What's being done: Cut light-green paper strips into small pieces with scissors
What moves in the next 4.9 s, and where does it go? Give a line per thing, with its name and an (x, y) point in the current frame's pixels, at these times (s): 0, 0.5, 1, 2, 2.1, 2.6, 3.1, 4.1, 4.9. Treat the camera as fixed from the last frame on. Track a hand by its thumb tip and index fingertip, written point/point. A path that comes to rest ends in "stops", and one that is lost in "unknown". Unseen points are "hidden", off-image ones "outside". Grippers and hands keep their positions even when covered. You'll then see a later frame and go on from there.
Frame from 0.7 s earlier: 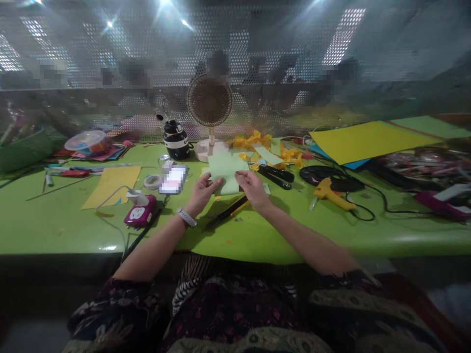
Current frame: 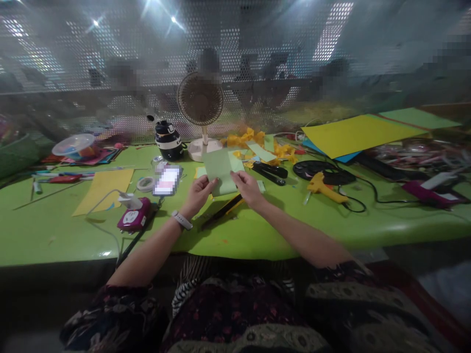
left hand: (221, 179)/(218, 180) (222, 182)/(218, 178) (225, 191)/(222, 182) (226, 193)/(224, 184) (226, 192)/(224, 184) (226, 192)/(224, 185) (223, 187)/(218, 180) (225, 193)/(220, 183) (225, 194)/(222, 185)
right hand: (228, 173)/(235, 184) (226, 174)/(233, 183) (227, 174)/(234, 182) (226, 175)/(232, 182) (226, 175)/(232, 182) (227, 174)/(233, 182) (217, 186)/(228, 190) (225, 174)/(233, 182) (225, 175)/(233, 182)

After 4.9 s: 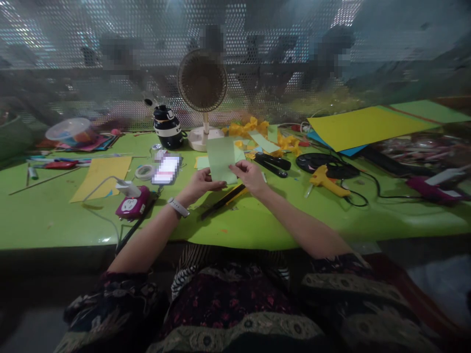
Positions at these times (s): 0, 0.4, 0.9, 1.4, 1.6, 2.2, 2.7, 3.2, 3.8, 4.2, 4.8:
left hand: (226, 185)/(223, 175) (225, 181)/(221, 173) (221, 177)/(218, 171) (222, 180)/(219, 173) (223, 181)/(220, 174) (221, 180)/(218, 170) (210, 165)/(211, 164) (222, 180)/(216, 165) (216, 174)/(210, 162) (218, 176)/(212, 163) (215, 169)/(211, 165)
right hand: (227, 165)/(235, 172) (219, 175)/(231, 180) (229, 179)/(229, 182) (226, 181)/(232, 184) (225, 181)/(231, 184) (228, 177)/(234, 180) (230, 171)/(237, 175) (224, 180)/(228, 182) (233, 173)/(234, 173) (228, 177)/(229, 180) (224, 184)/(231, 184)

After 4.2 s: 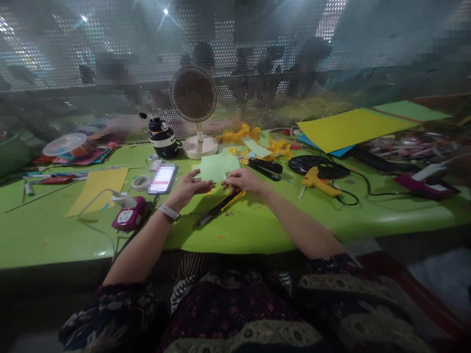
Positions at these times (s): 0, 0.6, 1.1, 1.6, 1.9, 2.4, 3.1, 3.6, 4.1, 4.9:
light-green paper strip: (213, 170) (210, 172) (203, 167) (202, 167) (202, 166) (201, 168) (202, 169) stops
yellow and black utility knife: (222, 207) (222, 207) (218, 206) (227, 197) (227, 179) (238, 167) (239, 172) (240, 172) (238, 181) (235, 184)
left hand: (212, 182)/(206, 171) (208, 176)/(205, 172) (202, 173)/(201, 171) (202, 173)/(201, 171) (201, 172)/(200, 170) (201, 173)/(199, 172) (202, 174)/(200, 173) stops
right hand: (222, 183)/(223, 186) (218, 190)/(225, 190) (228, 209)/(225, 203) (231, 203)/(224, 196) (233, 184)/(227, 182) (247, 173)/(240, 164) (250, 180)/(242, 171) (251, 179)/(244, 170) (246, 185)/(238, 177) (246, 186)/(238, 179)

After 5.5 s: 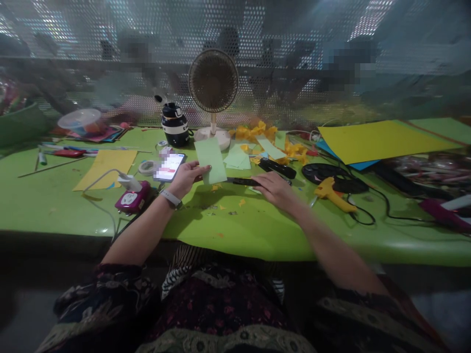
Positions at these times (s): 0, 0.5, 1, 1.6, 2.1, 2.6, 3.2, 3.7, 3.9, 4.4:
light-green paper strip: (211, 161) (212, 161) (213, 162) (212, 161) (219, 165) (210, 166) (208, 165) (180, 147) (189, 152) (214, 171)
yellow and black utility knife: (244, 181) (242, 183) (238, 184) (228, 200) (236, 199) stops
small light-green paper piece: hidden hidden hidden hidden hidden (220, 191) (246, 185) (224, 155) (212, 159) hidden
left hand: (212, 167)/(208, 165) (213, 167)/(209, 166) (214, 167)/(208, 167) (212, 167)/(207, 166) (222, 176)/(217, 170) (211, 161)/(210, 166) (208, 162)/(207, 165) (187, 148)/(185, 149) (186, 148)/(185, 148) (213, 165)/(212, 168)
right hand: (253, 187)/(246, 177) (251, 187)/(243, 178) (247, 189)/(239, 180) (240, 202)/(232, 194) (226, 181)/(227, 168) (234, 190)/(226, 193) (261, 184)/(257, 184) (232, 152)/(234, 152) (217, 153)/(218, 154) (226, 177)/(216, 172)

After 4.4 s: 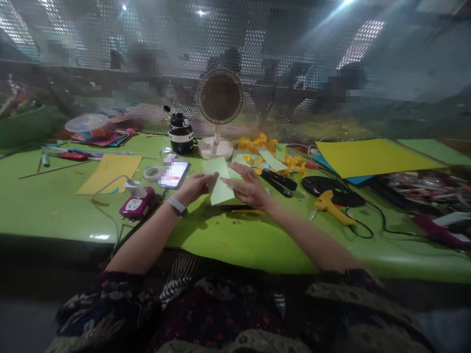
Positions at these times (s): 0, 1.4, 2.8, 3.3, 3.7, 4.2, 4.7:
light-green paper strip: (219, 180) (229, 184) (231, 186) (231, 191) (228, 184) (224, 183) (232, 177)
left hand: (218, 175)/(217, 177) (230, 185)/(229, 184) (231, 185)/(230, 187) (237, 204)/(234, 198) (232, 199)/(231, 191) (232, 197)/(229, 189) (222, 183)/(220, 176)
right hand: (230, 186)/(221, 181) (232, 184)/(242, 193) (239, 177)/(238, 180) (237, 179)/(239, 184) (229, 193)/(239, 196) (228, 191)/(239, 197) (236, 184)/(245, 190)

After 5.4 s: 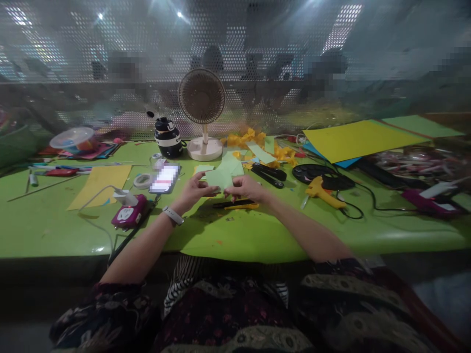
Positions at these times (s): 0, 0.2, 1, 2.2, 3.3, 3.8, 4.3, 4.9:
light-green paper strip: (219, 179) (216, 179) (209, 179) stops
yellow and black utility knife: (235, 204) (235, 204) (226, 205) (238, 173) (236, 176) (233, 181) stops
left hand: (220, 189)/(214, 174) (217, 187)/(212, 172) (211, 179)/(209, 177) (204, 176)/(201, 176) (207, 178)/(205, 177) stops
right hand: (223, 194)/(226, 194) (228, 189)/(229, 192) (228, 212)/(230, 205) (248, 176)/(238, 171) (244, 179)/(235, 176) (241, 182)/(231, 179) stops

